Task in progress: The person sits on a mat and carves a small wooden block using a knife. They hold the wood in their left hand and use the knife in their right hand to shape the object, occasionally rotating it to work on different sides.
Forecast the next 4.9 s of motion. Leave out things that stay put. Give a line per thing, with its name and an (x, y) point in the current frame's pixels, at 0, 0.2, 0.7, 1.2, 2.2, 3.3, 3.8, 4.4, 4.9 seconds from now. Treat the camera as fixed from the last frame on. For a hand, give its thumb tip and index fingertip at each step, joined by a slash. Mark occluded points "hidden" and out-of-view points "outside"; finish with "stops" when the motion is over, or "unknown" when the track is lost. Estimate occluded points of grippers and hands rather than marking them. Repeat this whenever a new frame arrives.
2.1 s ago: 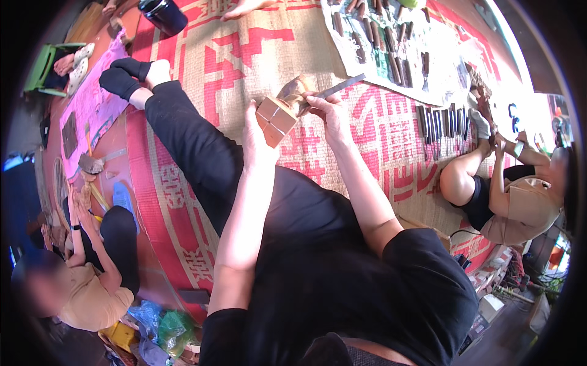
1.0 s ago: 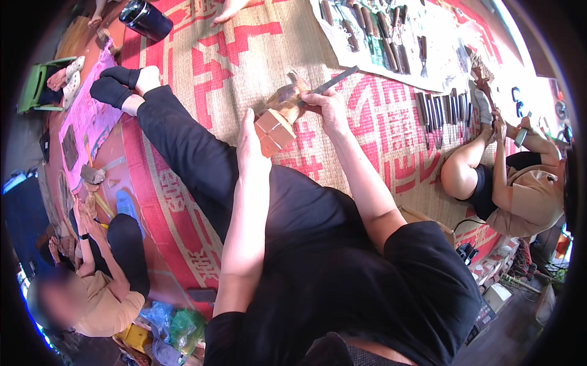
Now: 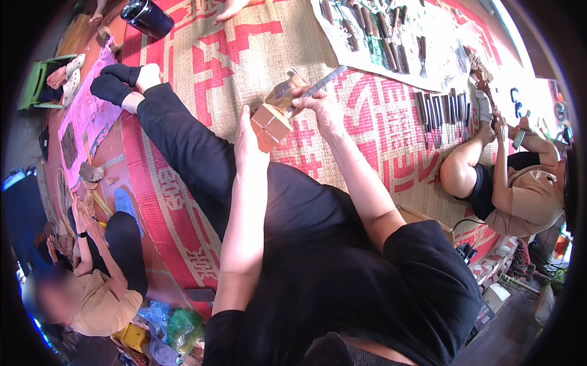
carved wooden figurine with square base: (277, 113) (278, 111) (278, 113) (279, 113) (277, 112) (274, 111) (267, 107) (262, 103) (260, 103)
flat metal carving knife: (317, 87) (321, 80) (323, 79) (317, 82) (324, 80) (323, 84) (314, 80) (310, 70) (302, 69)
left hand: (246, 108)/(261, 108) (246, 108)/(258, 107) (246, 107)/(256, 108) (246, 108)/(253, 109) (245, 107)/(253, 108) (241, 107)/(250, 106) (231, 108)/(245, 106) (221, 106)/(235, 107) (222, 105)/(236, 103)
right hand: (299, 103)/(298, 96) (303, 91)/(301, 87) (306, 91)/(303, 87) (302, 95)/(298, 90) (307, 90)/(304, 86) (305, 93)/(304, 87) (293, 94)/(291, 86) (289, 81)/(288, 75) (281, 87)/(280, 81)

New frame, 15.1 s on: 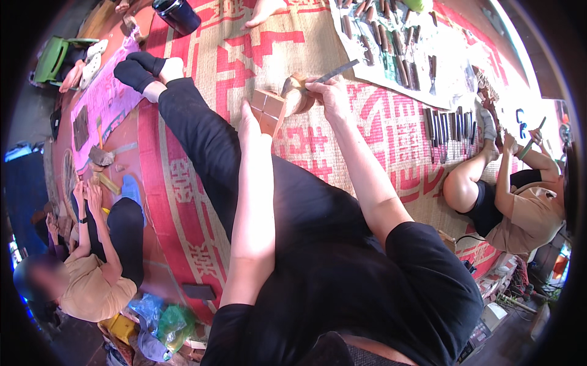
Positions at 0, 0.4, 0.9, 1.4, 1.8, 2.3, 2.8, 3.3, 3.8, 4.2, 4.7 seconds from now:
carved wooden figurine with square base: (280, 104) (287, 108) (293, 110) (294, 106) (286, 112) (285, 120) (272, 121) (270, 120) (272, 122) (273, 124) (255, 94)
flat metal carving knife: (330, 75) (335, 87) (322, 117) (327, 108) (310, 114) (305, 123) (296, 138) (287, 153) (290, 158) (326, 120) (327, 102)
left hand: (241, 98)/(254, 102) (252, 94)/(261, 100) (260, 92)/(268, 96) (270, 119)/(267, 107) (289, 101)/(266, 95) (279, 120)/(269, 100) (256, 123)/(256, 106) (257, 116)/(255, 103) (261, 121)/(256, 108) (261, 129)/(257, 112) (252, 111)/(241, 93)
right hand: (311, 84)/(309, 80) (315, 104)/(310, 91) (306, 133)/(305, 106) (311, 128)/(310, 108) (297, 137)/(292, 124) (299, 148)/(296, 144) (285, 148)/(283, 144) (295, 148)/(292, 146) (299, 153)/(298, 150) (307, 141)/(305, 133) (304, 114)/(304, 111)

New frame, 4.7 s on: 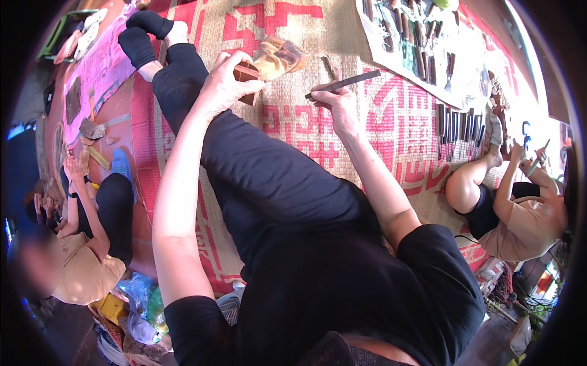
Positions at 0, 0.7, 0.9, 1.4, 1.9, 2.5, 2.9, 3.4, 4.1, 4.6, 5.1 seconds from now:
flat metal carving knife: (343, 83) (333, 89) (328, 86) (316, 70) (313, 69) (321, 68) (324, 67) (316, 67) (315, 67) (322, 65) (321, 66)
left hand: (261, 85)/(251, 64) (257, 82)/(245, 71) (259, 90)/(246, 78) (260, 92)/(253, 81) (259, 103)/(256, 91) (258, 103)/(253, 92) (258, 104)/(252, 92) stops
right hand: (317, 93)/(317, 90) (308, 99)/(307, 95) (303, 96)/(304, 95) (288, 79)/(288, 74) (288, 77)/(289, 73) (292, 75)/(293, 70) stops

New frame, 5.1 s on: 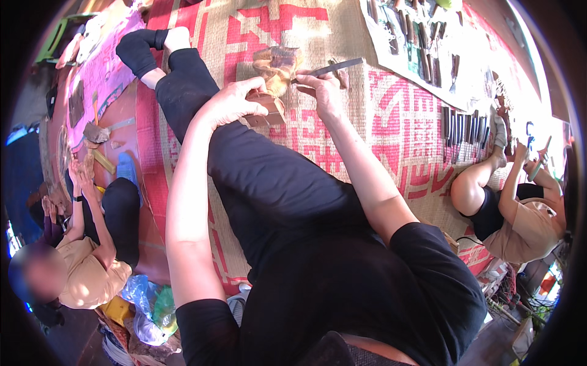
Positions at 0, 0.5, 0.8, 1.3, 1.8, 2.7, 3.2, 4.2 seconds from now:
flat metal carving knife: (327, 70) (327, 68) (328, 66) (329, 67) (322, 69) (332, 80) (332, 82) (306, 64)
left hand: (263, 112)/(261, 98) (264, 110)/(261, 98) (263, 111)/(260, 99) (263, 110)/(261, 99) (263, 111)/(262, 96) (260, 112)/(261, 100) (263, 109)/(262, 97) (274, 106)/(270, 88)
right hand: (300, 78)/(300, 75) (298, 79)/(297, 73) (300, 75)/(300, 71) (301, 76)/(302, 72) (295, 80)/(295, 75) (309, 85)/(311, 85) (309, 95)/(311, 92) (288, 86)/(290, 79)

